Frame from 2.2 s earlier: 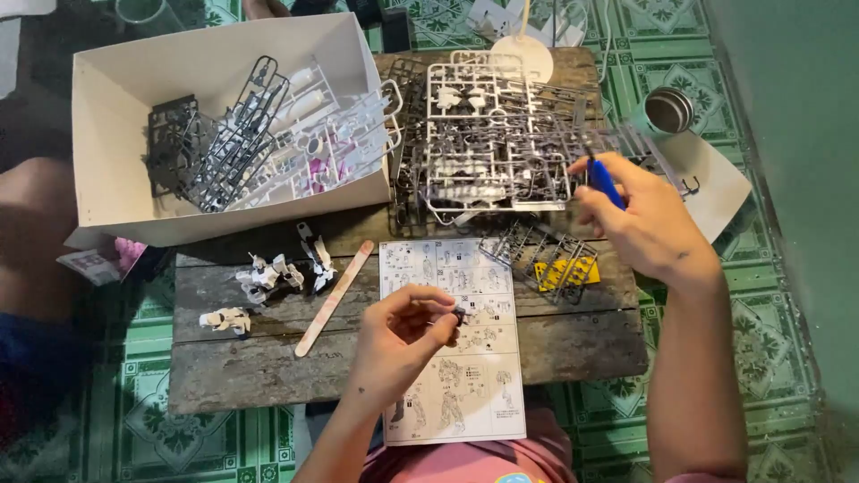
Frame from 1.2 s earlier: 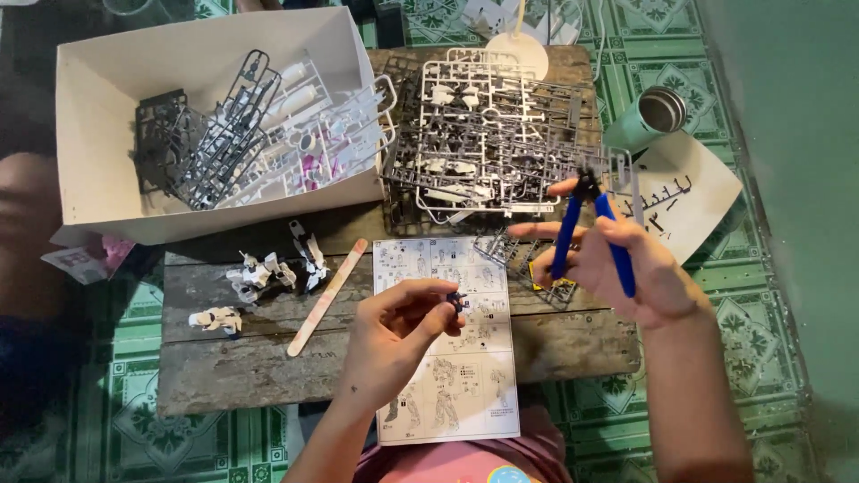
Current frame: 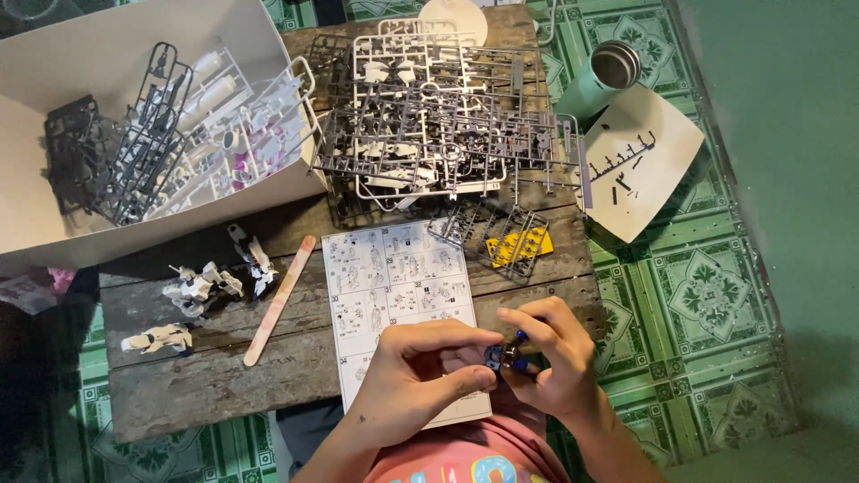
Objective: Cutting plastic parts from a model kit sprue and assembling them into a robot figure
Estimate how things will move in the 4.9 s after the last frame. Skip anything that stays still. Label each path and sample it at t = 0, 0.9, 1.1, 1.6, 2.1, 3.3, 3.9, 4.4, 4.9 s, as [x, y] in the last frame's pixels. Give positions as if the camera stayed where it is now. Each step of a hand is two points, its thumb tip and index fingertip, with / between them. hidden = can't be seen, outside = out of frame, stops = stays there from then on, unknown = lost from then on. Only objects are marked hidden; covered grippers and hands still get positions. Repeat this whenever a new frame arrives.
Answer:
blue-handled nippers: [517, 356] [535, 366] [522, 367] [518, 368] [559, 370] [555, 357] [505, 378] [548, 314] [524, 318]
small dark square plastic part: [493, 357] [495, 360] [489, 361] [487, 360] [480, 372] [465, 366] [456, 380] [402, 353] [357, 354]
left hand: [493, 375]/[500, 342] [496, 376]/[496, 349] [491, 377]/[492, 349] [488, 376]/[491, 350] [484, 389]/[462, 369] [477, 387]/[446, 361] [469, 402]/[446, 373] [406, 363]/[397, 344] [368, 364]/[358, 354]
right hand: [499, 364]/[504, 314] [518, 362]/[516, 323] [502, 370]/[500, 326] [497, 364]/[494, 328] [531, 356]/[538, 331] [531, 340]/[524, 329] [490, 378]/[487, 330] [547, 328]/[551, 290] [518, 335]/[529, 302]

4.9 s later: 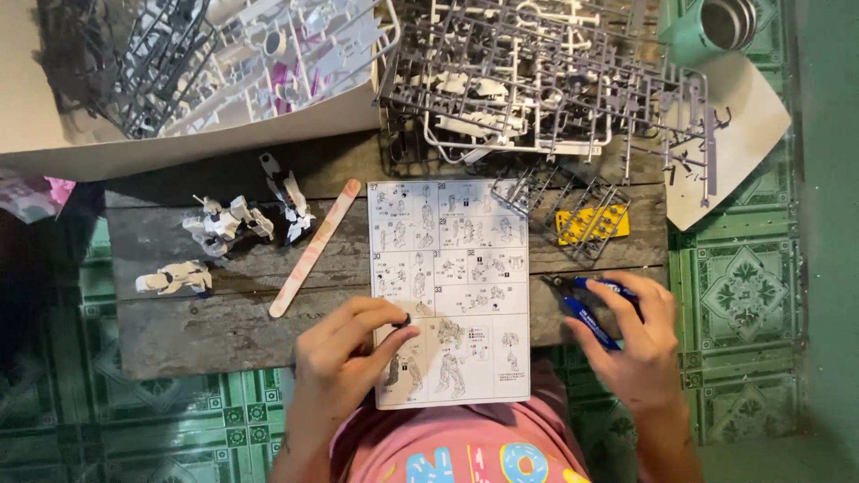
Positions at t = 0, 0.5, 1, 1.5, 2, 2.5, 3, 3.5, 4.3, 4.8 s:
small dark square plastic part: [401, 321] [410, 294] [407, 294] [426, 295] [489, 297] stops
left hand: [413, 334]/[403, 321] [405, 312]/[406, 292] [304, 309]/[301, 303] [200, 285]/[129, 261] [192, 273]/[146, 257] [173, 303]/[34, 336] [315, 358]/[325, 342] [344, 328]/[364, 311] [386, 321]/[402, 300] [389, 317]/[403, 289]
right hand: [570, 318]/[591, 285] [577, 308]/[591, 280] [420, 305]/[414, 282] [427, 303]/[429, 289] [492, 306]/[492, 294] [495, 315]/[503, 298] [571, 322]/[576, 308] [582, 332]/[574, 310] [541, 323]/[538, 314] [496, 305]/[492, 295]

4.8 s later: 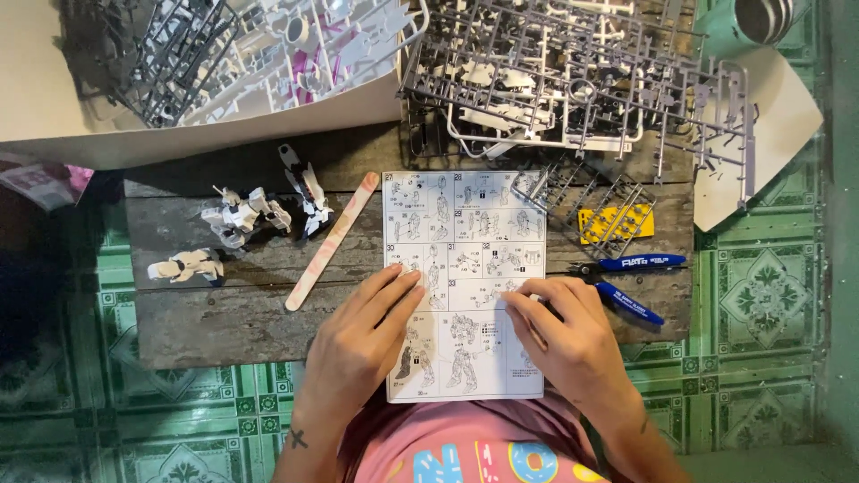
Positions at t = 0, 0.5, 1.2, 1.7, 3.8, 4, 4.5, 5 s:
small dark square plastic part: [509, 301] [567, 273] [493, 330] [472, 336] [570, 298] [570, 298] [510, 346] [392, 315]
instruction sheet: [464, 284] [450, 282] stops
left hand: [406, 315]/[420, 287] [392, 311]/[406, 284] [388, 306]/[407, 280] [389, 307]/[401, 296] [380, 308]/[383, 306] [378, 320]/[381, 317] [467, 384]/[474, 354] [413, 381]/[413, 363]
right hand: [514, 305]/[510, 296] [573, 279]/[572, 272] [499, 344]/[500, 338] [479, 347]/[479, 346] [628, 432]/[660, 440] [568, 325]/[569, 310] [517, 363]/[525, 358] [493, 388]/[490, 376]

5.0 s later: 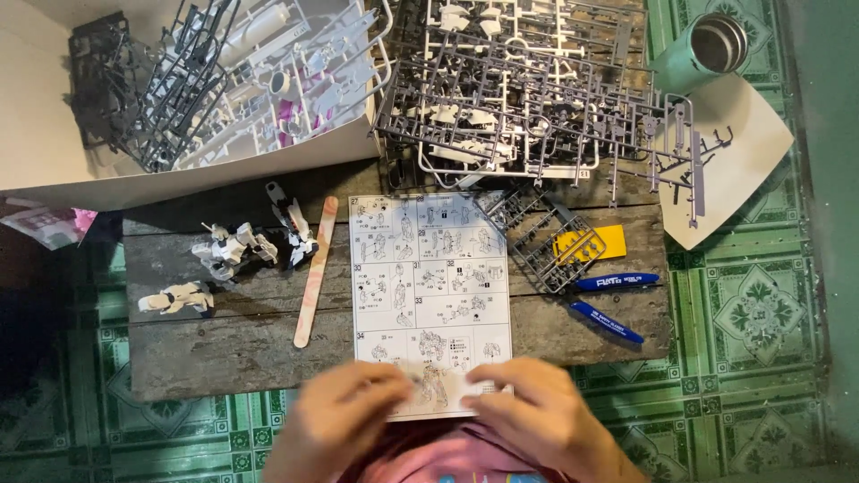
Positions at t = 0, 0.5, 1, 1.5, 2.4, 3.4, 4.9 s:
large dark grey sprue: [542, 113] [542, 113] [542, 113] [542, 113] [584, 101] [613, 87] [443, 308]
small dark square plastic part: [381, 338] [278, 313] stops
left hand: [398, 403]/[398, 384] [279, 323]/[270, 314] [233, 380]/[262, 379] [222, 374]/[260, 360] [324, 300]/[359, 276] [324, 305]/[343, 279] [427, 331]/[425, 340]
right hand: [476, 407]/[473, 395] [577, 313]/[589, 275] [573, 317]/[586, 276] [671, 340]/[633, 361] [734, 153]/[770, 158] [704, 114]/[701, 112] [587, 334]/[592, 272]

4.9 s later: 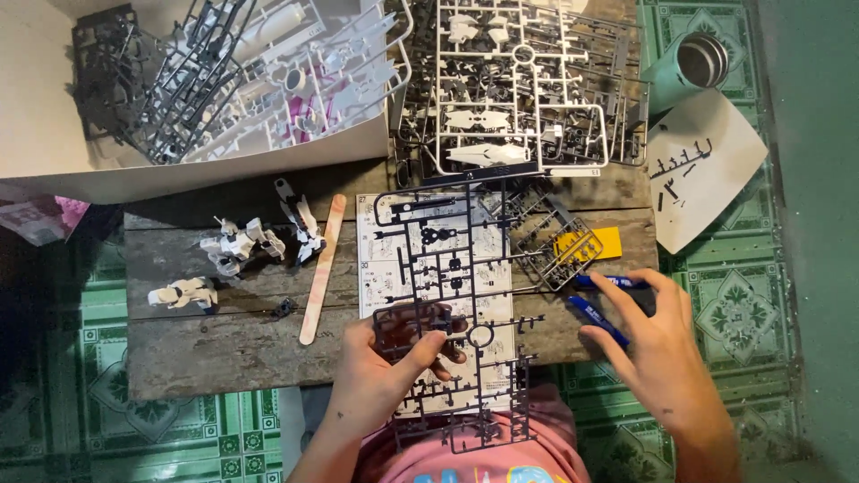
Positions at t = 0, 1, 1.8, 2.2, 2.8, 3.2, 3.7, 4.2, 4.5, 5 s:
blue-handled nippers: [596, 298] [522, 379] [508, 370] [511, 371] [533, 375] [539, 366] [524, 364] [526, 367] [519, 365] [513, 368]
large dark grey sprue: [456, 309] [464, 308] [455, 302] [457, 304] [460, 309] [482, 317] [484, 325] [487, 327] [491, 330] [493, 334]
left hand: [440, 331]/[435, 340] [454, 344]/[455, 326] [456, 354]/[454, 335] [458, 355]/[457, 337] [459, 350]/[457, 333] [475, 356]/[460, 353] [474, 361]/[461, 346] [479, 365]/[469, 329] [479, 366]/[471, 322] [479, 366]/[481, 321]
right hand: [588, 334]/[593, 275] [524, 389]/[509, 410] [505, 383]/[511, 411] [506, 383]/[515, 409] [521, 394]/[550, 409] [521, 387]/[553, 375] [513, 384]/[548, 375] [520, 383]/[563, 379] [517, 379]/[570, 382] [541, 386]/[584, 415]

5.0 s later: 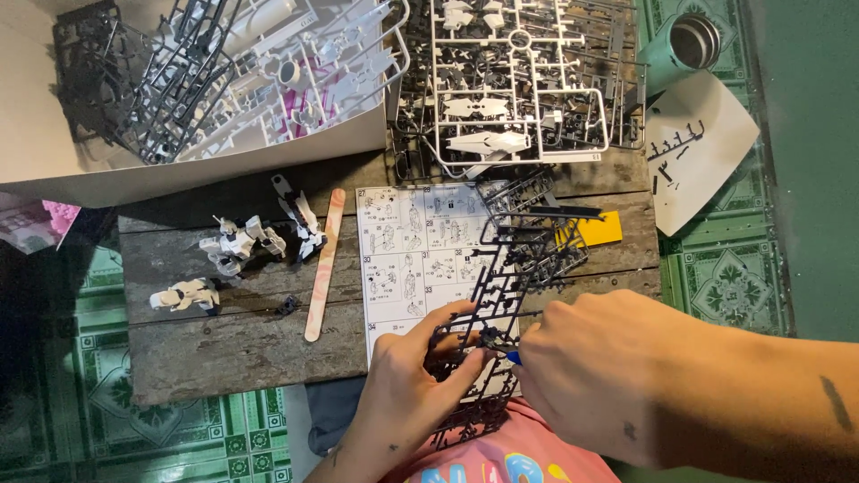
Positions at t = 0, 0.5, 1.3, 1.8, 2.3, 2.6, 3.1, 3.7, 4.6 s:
blue-handled nippers: [511, 354] [522, 380] [476, 379] [472, 373] [634, 372] [658, 322] [646, 313] [747, 321] [796, 247]
large dark grey sprue: [490, 322] [464, 301] [428, 271] [410, 280] [434, 286] [456, 292] [472, 285] [639, 215] [612, 160]
small dark plastic part: hidden hidden [431, 304] [414, 308] [416, 311] [434, 323] [437, 295] [356, 326] [359, 344]
left hand: [478, 353]/[478, 309] [446, 322]/[450, 318] [423, 324]/[422, 331] [406, 339]/[358, 320] [407, 327]/[403, 306] [425, 329]/[424, 311] [394, 327]/[426, 279] [367, 331]/[358, 313] [376, 349]/[355, 343]
right hand: [539, 370]/[582, 397] [516, 380]/[523, 422] [467, 363]/[475, 419] [463, 362]/[470, 414] [587, 360]/[599, 341] [600, 342]/[614, 318] [599, 332]/[613, 323] [714, 324]/[730, 316] [726, 243]/[748, 231]

